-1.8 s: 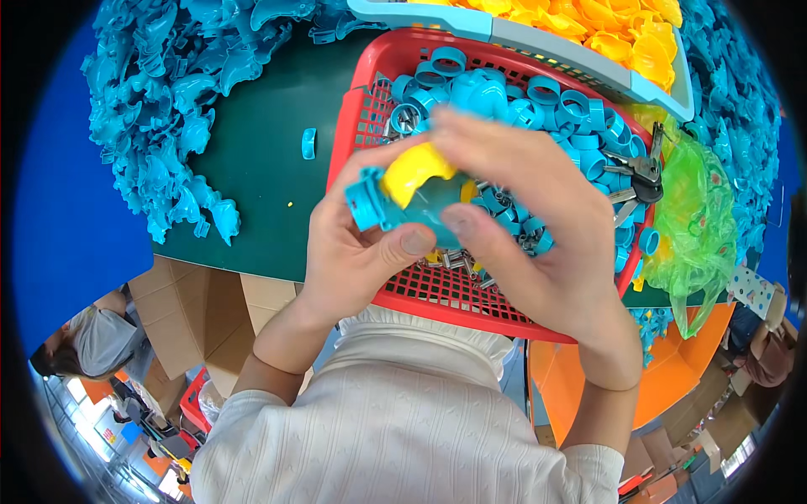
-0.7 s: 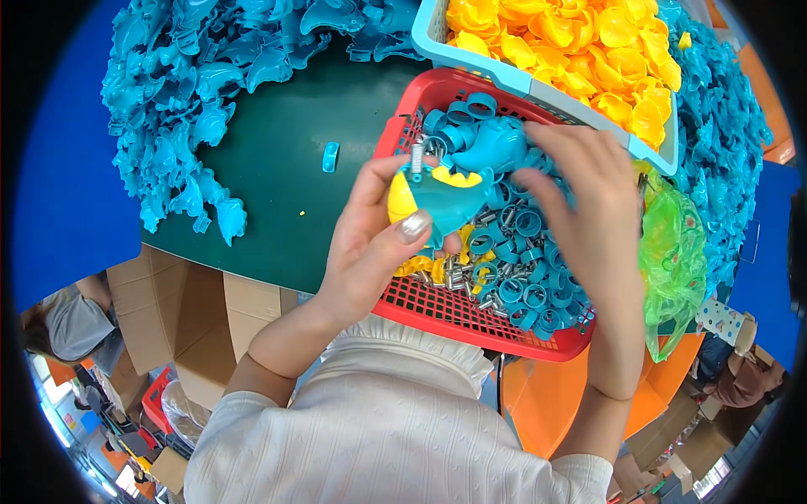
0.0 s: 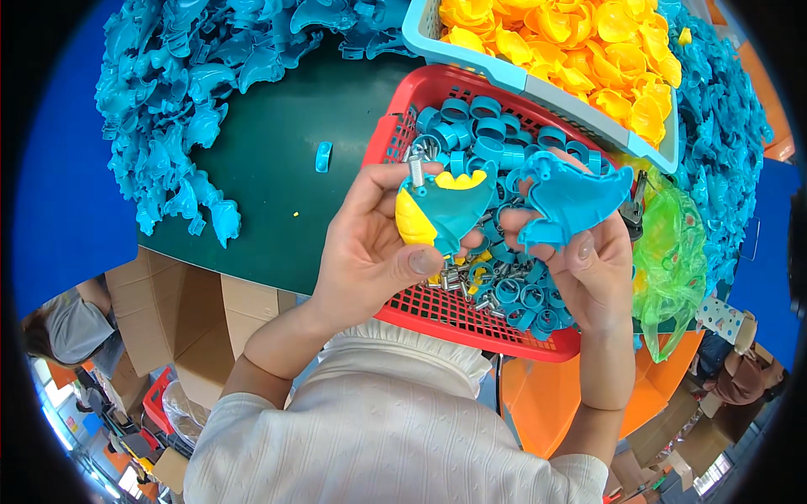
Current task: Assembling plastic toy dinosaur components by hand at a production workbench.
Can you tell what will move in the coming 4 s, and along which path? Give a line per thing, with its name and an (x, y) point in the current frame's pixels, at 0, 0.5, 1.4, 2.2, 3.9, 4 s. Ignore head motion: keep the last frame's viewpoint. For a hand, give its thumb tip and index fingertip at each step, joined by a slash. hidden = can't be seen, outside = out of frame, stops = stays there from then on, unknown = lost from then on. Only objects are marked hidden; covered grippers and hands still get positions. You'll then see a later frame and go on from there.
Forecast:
blue dinosaur body with yellow belly and spring: (443, 209) (435, 209) (443, 206) (457, 229) (460, 241) (461, 242)
blue dinosaur half shell: hidden hidden hidden (521, 224) (504, 218) (504, 219)
left hand: (441, 256)/(431, 168) (419, 236)/(428, 170) (426, 220)/(432, 165) (436, 274)/(445, 181) (466, 300)/(468, 205) (466, 300)/(468, 205)
right hand: (596, 237)/(544, 157) (590, 242)/(602, 185) (694, 151)/(701, 144) (524, 227)/(527, 191) (487, 291)/(512, 170) (486, 291)/(511, 171)

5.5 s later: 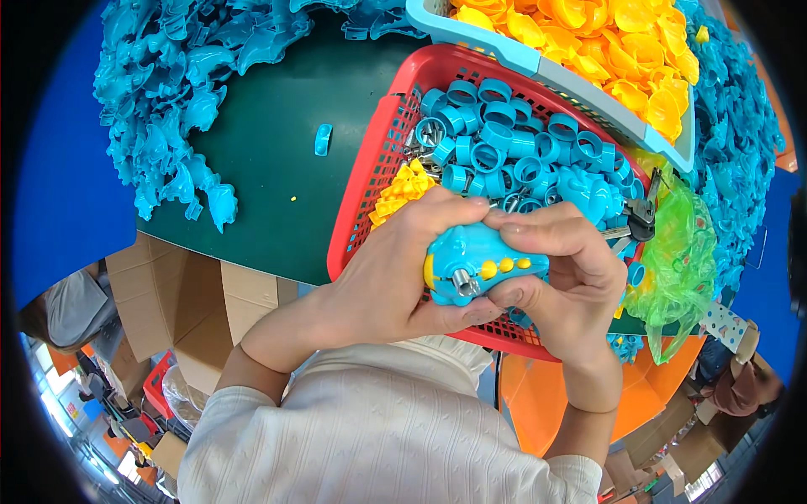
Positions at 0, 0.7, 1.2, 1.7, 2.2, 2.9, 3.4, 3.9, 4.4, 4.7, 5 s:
blue dinosaur body with yellow belly and spring: (477, 258) (470, 253) (463, 234) (448, 250) (447, 264) (449, 273) (454, 270) (462, 253) (450, 215) (442, 224) (454, 227)
blue dinosaur half shell: (489, 286) (492, 271) (470, 205) (452, 273) (452, 291) (452, 295) (456, 289) (459, 239) (464, 191) (477, 226) (492, 225)
left hand: (487, 319)/(480, 203) (476, 298)/(494, 209) (471, 295)/(466, 183) (472, 306)/(484, 209) (463, 339)/(480, 230) (476, 319)/(486, 241) (475, 320)/(489, 237) (449, 358)/(460, 157) (421, 215)/(429, 147) (387, 199)/(396, 129) (486, 319)/(461, 170)
right hand: (484, 300)/(508, 239) (485, 284)/(498, 245) (487, 289)/(523, 197) (489, 296)/(511, 240) (485, 326)/(513, 260) (500, 306)/(514, 253) (500, 308)/(522, 257) (537, 213)/(506, 204) (481, 275)/(502, 182) (462, 299)/(478, 185) (485, 294)/(494, 175)

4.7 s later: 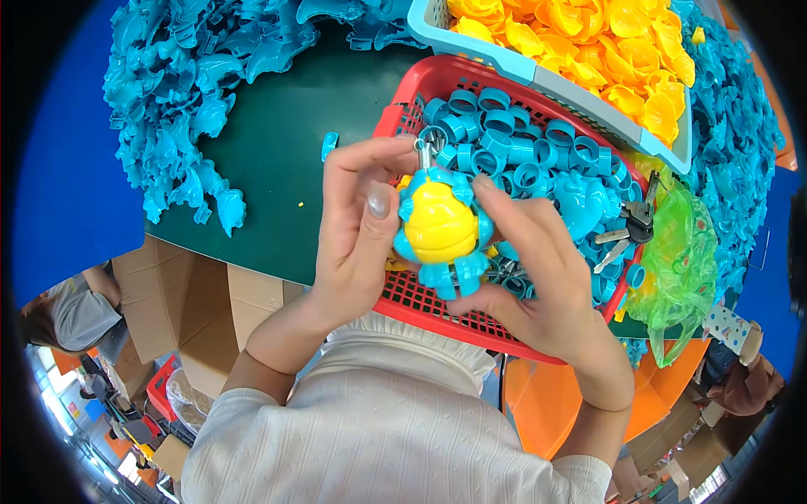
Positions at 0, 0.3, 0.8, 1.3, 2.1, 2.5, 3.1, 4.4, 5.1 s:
blue dinosaur body with yellow belly and spring: (441, 227) (453, 229) (453, 237) (455, 226) (480, 229) (468, 216) (476, 237) (479, 240) (467, 228)
blue dinosaur half shell: (474, 228) (489, 227) (488, 237) (503, 222) (508, 212) (503, 218) (525, 232) (511, 241) (499, 226)
left hand: (388, 203)/(397, 137) (485, 319)/(458, 175) (488, 304)/(447, 176) (477, 298)/(439, 166) (479, 304)/(491, 202) (476, 272)/(476, 165) (470, 292)/(485, 209) (481, 300)/(491, 202) (477, 275)/(471, 169)
right hand: (462, 300)/(475, 189) (484, 295)/(490, 180) (490, 290)/(485, 200) (488, 291)/(510, 183) (516, 268)/(537, 218) (501, 267)/(524, 177) (519, 291)/(528, 174) (495, 292)/(513, 172) (476, 270)/(492, 185)

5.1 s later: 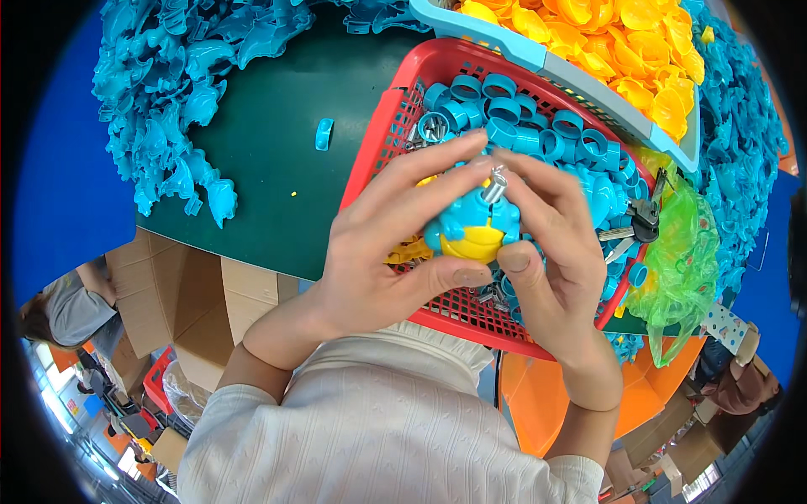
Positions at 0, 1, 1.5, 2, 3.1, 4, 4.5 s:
blue dinosaur body with yellow belly and spring: (470, 222) (462, 215) (461, 213) (467, 232) (444, 216) (449, 224) (451, 221)
blue dinosaur half shell: (504, 220) (501, 222) (499, 209) (479, 196) (451, 179) (488, 193) (488, 189)
blue plastic ring: hidden hidden hidden hidden hidden (526, 215) (510, 205)
left hand: (480, 271)/(477, 159) (466, 292)/(447, 167) (456, 290)/(404, 136) (468, 303)/(471, 177) (458, 278)/(423, 169) (463, 303)/(466, 187) (473, 283)/(472, 179)
right hand: (478, 266)/(498, 177) (494, 276)/(517, 195) (474, 312)/(514, 188) (495, 280)/(509, 196) (546, 231)/(543, 204) (532, 244)/(538, 210) (501, 246)/(519, 181)

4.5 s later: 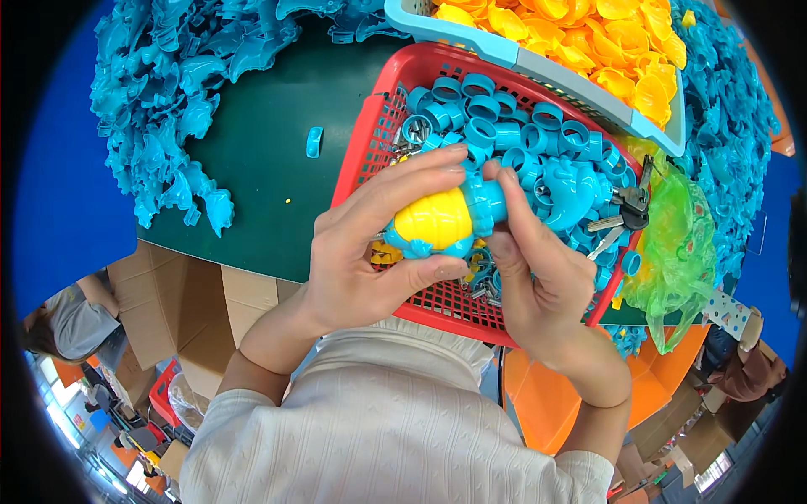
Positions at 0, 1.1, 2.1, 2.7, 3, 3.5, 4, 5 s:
blue dinosaur body with yellow belly and spring: (438, 218) (467, 208) hidden hidden hidden hidden hidden hidden
blue plastic ring: (496, 200) (512, 232) hidden hidden hidden hidden hidden hidden
blue dinosaur half shell: hidden hidden (190, 126) (459, 154) (434, 207) (400, 151) (411, 181) (434, 226)
small yellow spine piece: hidden hidden hidden hidden hidden hidden (497, 205) (468, 195)
left hand: (462, 278)/(455, 176) (413, 199)/(408, 162) (206, 131)/(195, 126) (450, 273)/(436, 205) (459, 271)/(451, 157) (396, 167)/(385, 95) (439, 213)/(396, 101) (467, 274)/(425, 159)
right hand: (489, 241)/(502, 176) (503, 242)/(487, 229) (706, 373)/(709, 360) (469, 242)/(495, 157) (494, 225)/(482, 196) (470, 236)/(467, 229) (508, 226)/(516, 213) (483, 219)/(498, 209)

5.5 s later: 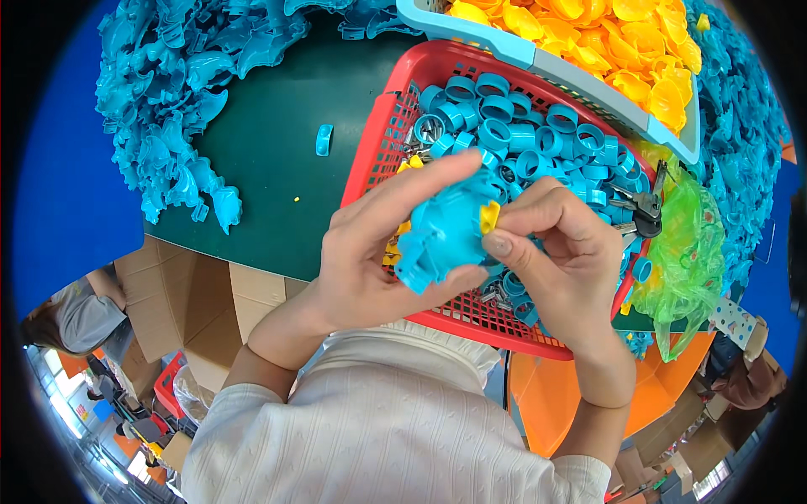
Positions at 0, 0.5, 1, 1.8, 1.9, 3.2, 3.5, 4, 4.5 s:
blue dinosaur half shell: (445, 231) (405, 162) (412, 167) (436, 215) (437, 218) (383, 185) (410, 181) (421, 192) (419, 188)
small yellow spine piece: (489, 217) (453, 177) (463, 185) (477, 238) (477, 241) hidden (459, 198) (472, 202) (469, 202)
small metal spring: hidden hidden hidden (505, 209) (502, 211) (460, 197) (480, 158) stops
left hand: (473, 277)/(466, 158) (404, 174)/(404, 101) (410, 179)/(423, 113) (456, 247)/(454, 164) (457, 254)/(458, 169) (424, 198)/(412, 140) (446, 223)/(431, 122) (454, 251)/(432, 134) (453, 245)/(428, 128)
right hand: (491, 250)/(499, 235) (489, 258)/(485, 243) (475, 269)/(474, 258) (515, 225)/(523, 206) (515, 227)/(523, 209) (501, 245)/(506, 222) (475, 263)/(468, 246) (469, 257)/(466, 243) (508, 279)/(505, 245)

